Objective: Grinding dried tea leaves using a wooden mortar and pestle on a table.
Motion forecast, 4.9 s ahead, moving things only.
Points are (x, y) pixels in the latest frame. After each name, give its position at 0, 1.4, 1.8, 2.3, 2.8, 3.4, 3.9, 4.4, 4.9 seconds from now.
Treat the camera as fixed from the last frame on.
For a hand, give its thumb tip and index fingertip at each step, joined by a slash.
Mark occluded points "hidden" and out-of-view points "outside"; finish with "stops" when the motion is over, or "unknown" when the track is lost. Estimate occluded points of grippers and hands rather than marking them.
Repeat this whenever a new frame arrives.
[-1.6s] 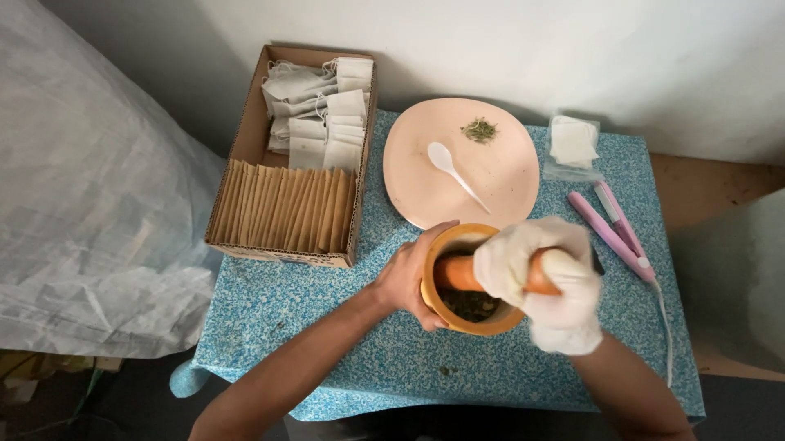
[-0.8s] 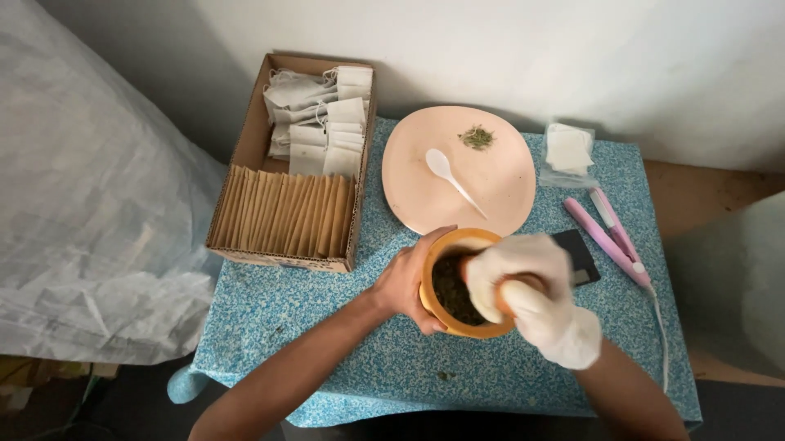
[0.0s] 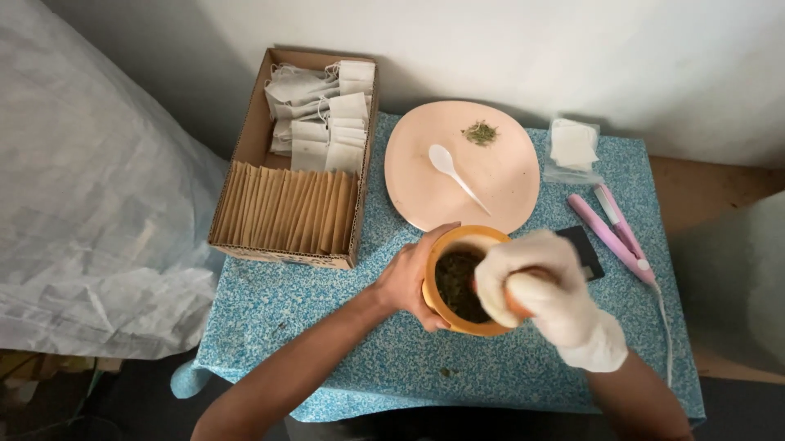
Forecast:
right hand: (493, 287)/(503, 324) (558, 251)/(530, 293) (559, 243)/(528, 290) (557, 260)/(531, 304) (550, 262)/(529, 302) (544, 261)/(523, 302) (548, 259)/(519, 296) (551, 262)/(517, 297) (549, 273)/(518, 301)

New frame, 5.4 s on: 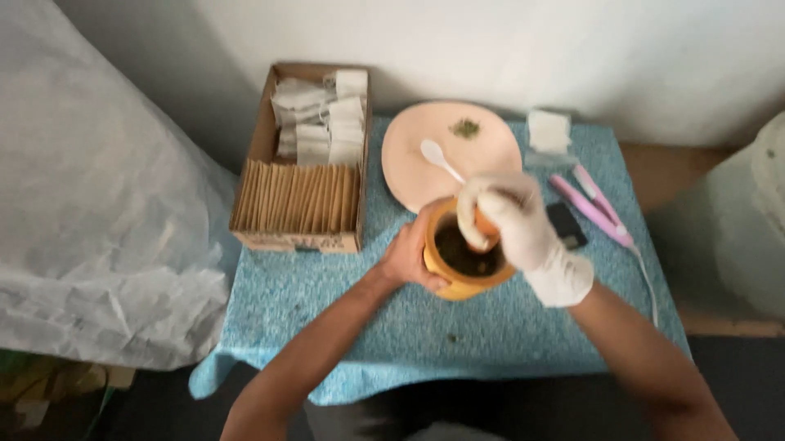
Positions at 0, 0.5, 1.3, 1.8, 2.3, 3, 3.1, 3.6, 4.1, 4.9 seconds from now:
orange wooden pestle: (485, 229) (501, 225) (479, 208) (494, 219) (506, 217) (506, 221) (512, 219) (496, 215) (493, 214) (508, 214)
right hand: (472, 193)/(480, 239) (497, 171)/(487, 202) (496, 136)/(475, 173) (506, 192)/(483, 228) (493, 198)/(494, 237) (521, 170)/(503, 207) (530, 168)/(513, 208) (527, 168)/(498, 207) (528, 178)/(501, 213) (509, 181)/(497, 216)

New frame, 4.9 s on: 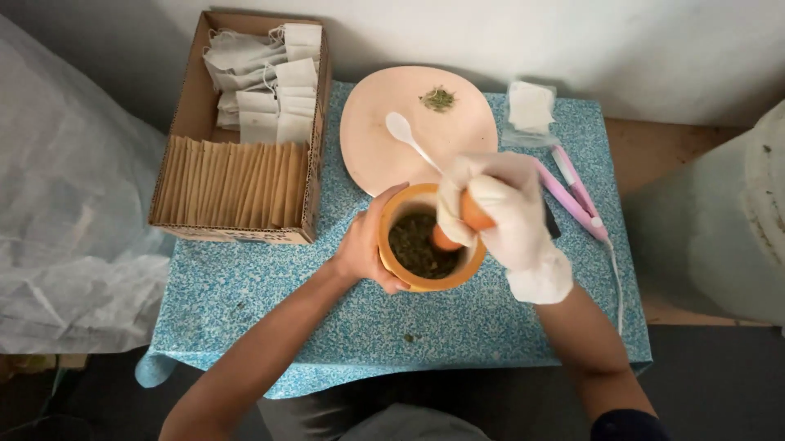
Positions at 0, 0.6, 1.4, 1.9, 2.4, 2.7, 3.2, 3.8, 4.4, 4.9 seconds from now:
orange wooden pestle: (462, 223) (438, 226) (440, 236) (436, 233) (446, 249) (439, 247) (432, 240) (418, 247) (415, 229) (433, 225)
yellow wooden mortar: (430, 238) (429, 237) (430, 239) (427, 241) (426, 244) (425, 241) (424, 243) (411, 237) (416, 236) (418, 238)
left hand: (403, 289)/(404, 180) (406, 288)/(403, 181) (396, 294)/(400, 186) (395, 293)/(397, 184) (399, 291)/(396, 191) (393, 293)/(392, 194) (354, 251)/(391, 202) (383, 171)/(408, 180) (412, 186)/(447, 185) (410, 165)/(444, 182)
right hand: (464, 186)/(451, 223) (448, 185)/(433, 225) (472, 202)/(450, 247) (465, 212)/(445, 246) (467, 263)/(451, 289) (440, 249)/(439, 285) (436, 232)/(434, 268) (414, 241)/(424, 285) (399, 221)/(431, 267) (440, 230)/(461, 286)

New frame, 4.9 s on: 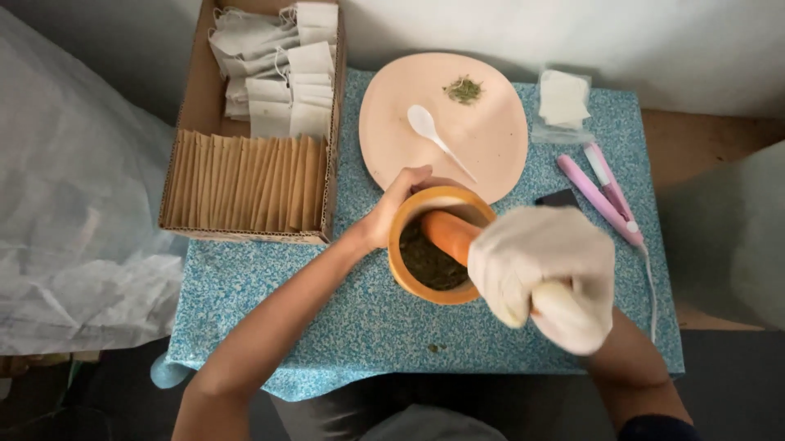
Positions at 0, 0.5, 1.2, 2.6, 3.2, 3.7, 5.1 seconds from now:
orange wooden pestle: (485, 254) (487, 254) (504, 266) (489, 232) (470, 245) (472, 252) (481, 255)
left hand: (437, 166)/(472, 183) (423, 163)/(470, 191) (427, 177)/(474, 190) (429, 178)/(465, 180) (429, 184)/(472, 195) (434, 177)/(467, 184) (425, 182)/(465, 195)
right hand: (495, 262)/(516, 323) (501, 267)/(514, 312) (502, 257)/(510, 319) (566, 157)/(533, 204) (488, 245)/(497, 260) (475, 247)/(467, 297) (579, 217)/(533, 267)

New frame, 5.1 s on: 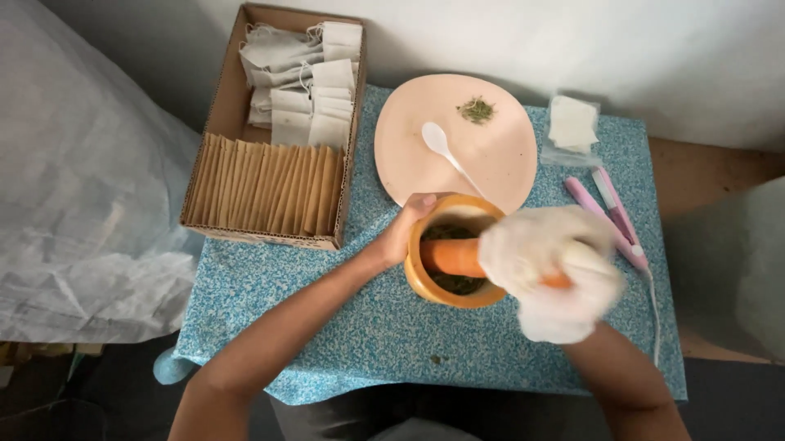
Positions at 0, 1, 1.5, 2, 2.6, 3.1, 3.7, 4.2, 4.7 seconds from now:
orange wooden pestle: (491, 261) (500, 248) (514, 251) (499, 233) (490, 253) (478, 277) (492, 273) (510, 266) (500, 256)
right hand: (586, 229)/(540, 274) (546, 227)/(514, 256) (563, 240)/(555, 272) (554, 197)/(511, 228) (575, 259)/(520, 269) (513, 313)/(521, 324) (570, 274)/(550, 313) (567, 299)/(563, 302) (520, 277)/(511, 304)

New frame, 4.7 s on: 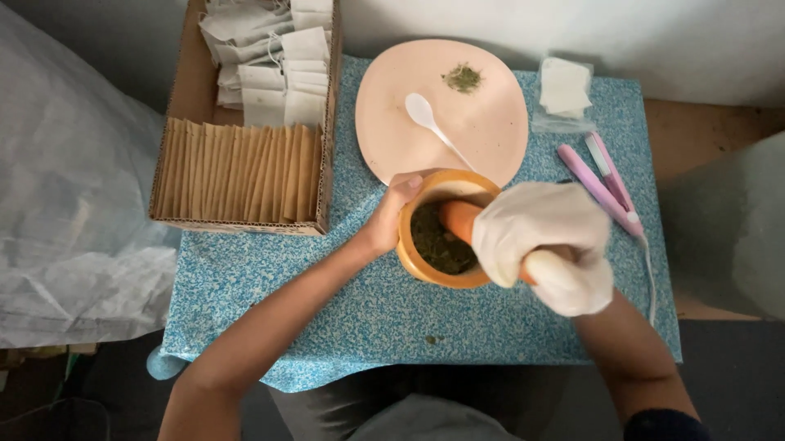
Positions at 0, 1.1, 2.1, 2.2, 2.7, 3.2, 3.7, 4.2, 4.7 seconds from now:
orange wooden pestle: (493, 239) (497, 235) (499, 243) (488, 237) (509, 256) (502, 272) (501, 206) (501, 217) (494, 218)
right hand: (516, 261)/(507, 289) (568, 187)/(531, 226) (552, 247)/(521, 274) (550, 261)/(509, 273) (556, 293)/(501, 302) (511, 298)/(487, 321) (523, 161)/(492, 177) (567, 167)/(504, 218) (576, 148)/(518, 197)

